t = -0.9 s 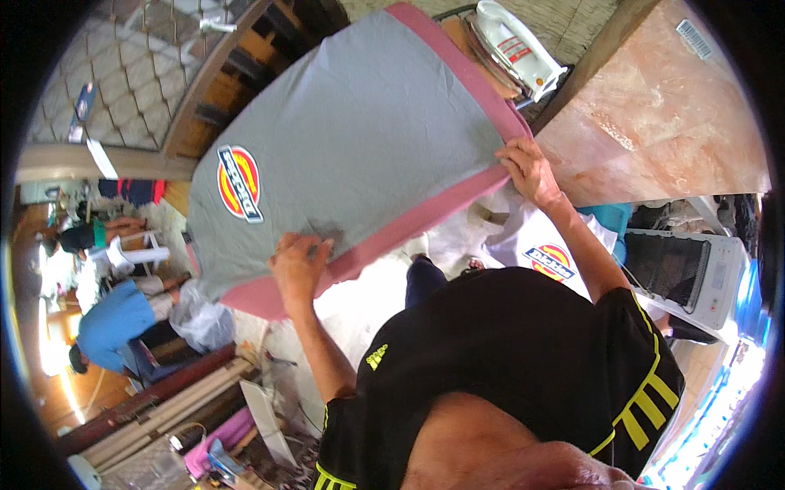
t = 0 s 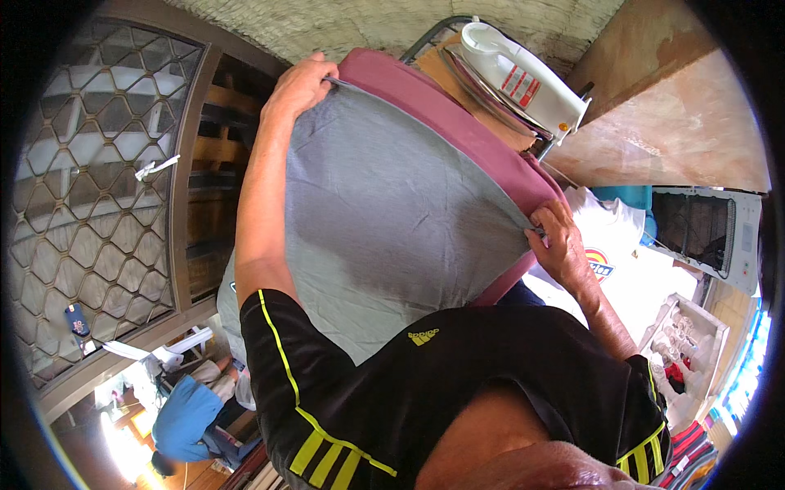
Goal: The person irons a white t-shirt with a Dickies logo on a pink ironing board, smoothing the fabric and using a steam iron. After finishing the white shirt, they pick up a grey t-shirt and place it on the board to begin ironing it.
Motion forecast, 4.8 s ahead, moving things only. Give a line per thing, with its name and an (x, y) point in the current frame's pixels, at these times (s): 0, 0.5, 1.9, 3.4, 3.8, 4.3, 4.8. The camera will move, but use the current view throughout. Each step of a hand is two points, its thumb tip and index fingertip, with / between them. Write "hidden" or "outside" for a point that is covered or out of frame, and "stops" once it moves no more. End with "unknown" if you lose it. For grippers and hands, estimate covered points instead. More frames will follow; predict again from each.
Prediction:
grey Dickies t-shirt: (380, 214) (406, 204) (322, 269) (337, 310) (334, 295) (351, 234) (352, 241)
left hand: (324, 83)/(330, 76) (337, 64)/(340, 55) (274, 376)/(277, 379) (355, 330)/(328, 329) (437, 276)/(398, 245) (246, 264)/(223, 257) (361, 278)/(327, 255)
right hand: (532, 232)/(538, 218) (545, 222)/(539, 209) (293, 275)/(276, 274) (371, 282)/(339, 268) (446, 265)/(425, 234) (308, 137)/(305, 96) (361, 205)/(355, 159)

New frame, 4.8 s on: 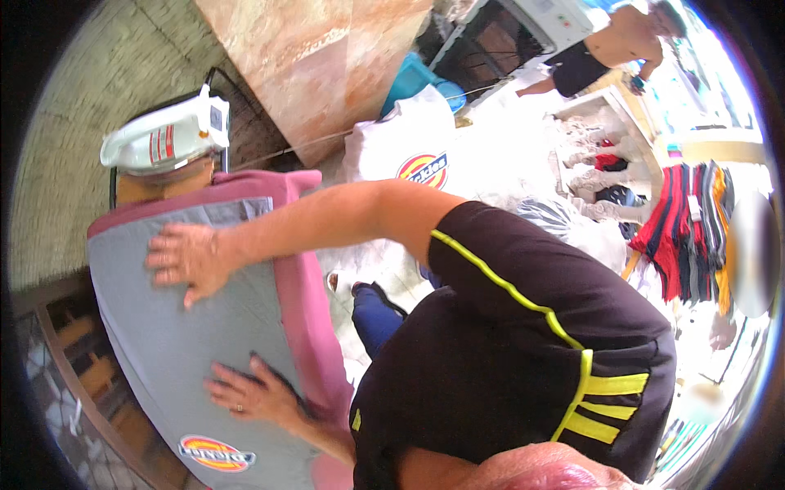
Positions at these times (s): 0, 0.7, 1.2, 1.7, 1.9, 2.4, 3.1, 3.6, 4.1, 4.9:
grey Dickies t-shirt: (208, 337) (216, 343) (212, 334) (209, 331) (202, 322) (203, 333) hidden hidden hidden hidden
black plastic case: hidden hidden hidden hidden hidden hidden (253, 272) (253, 272) (249, 268) (336, 277)
left hand: (247, 357)/(210, 365) (186, 369)/(166, 383) (113, 286)/(94, 285) (113, 294)/(94, 296) (166, 295)/(134, 291) (348, 274)/(304, 261) (303, 284)/(297, 285) (283, 272)/(277, 273) (261, 269)/(252, 266) (334, 291)/(323, 286)
right hand: (186, 304)/(154, 277) (244, 259)/(207, 225) (142, 279)/(112, 249) (195, 250)/(162, 229) (258, 243)/(220, 211) (316, 209)/(292, 195) (248, 201)/(240, 196) (230, 240)/(226, 242) (241, 220)/(236, 220) (352, 246)/(315, 255)

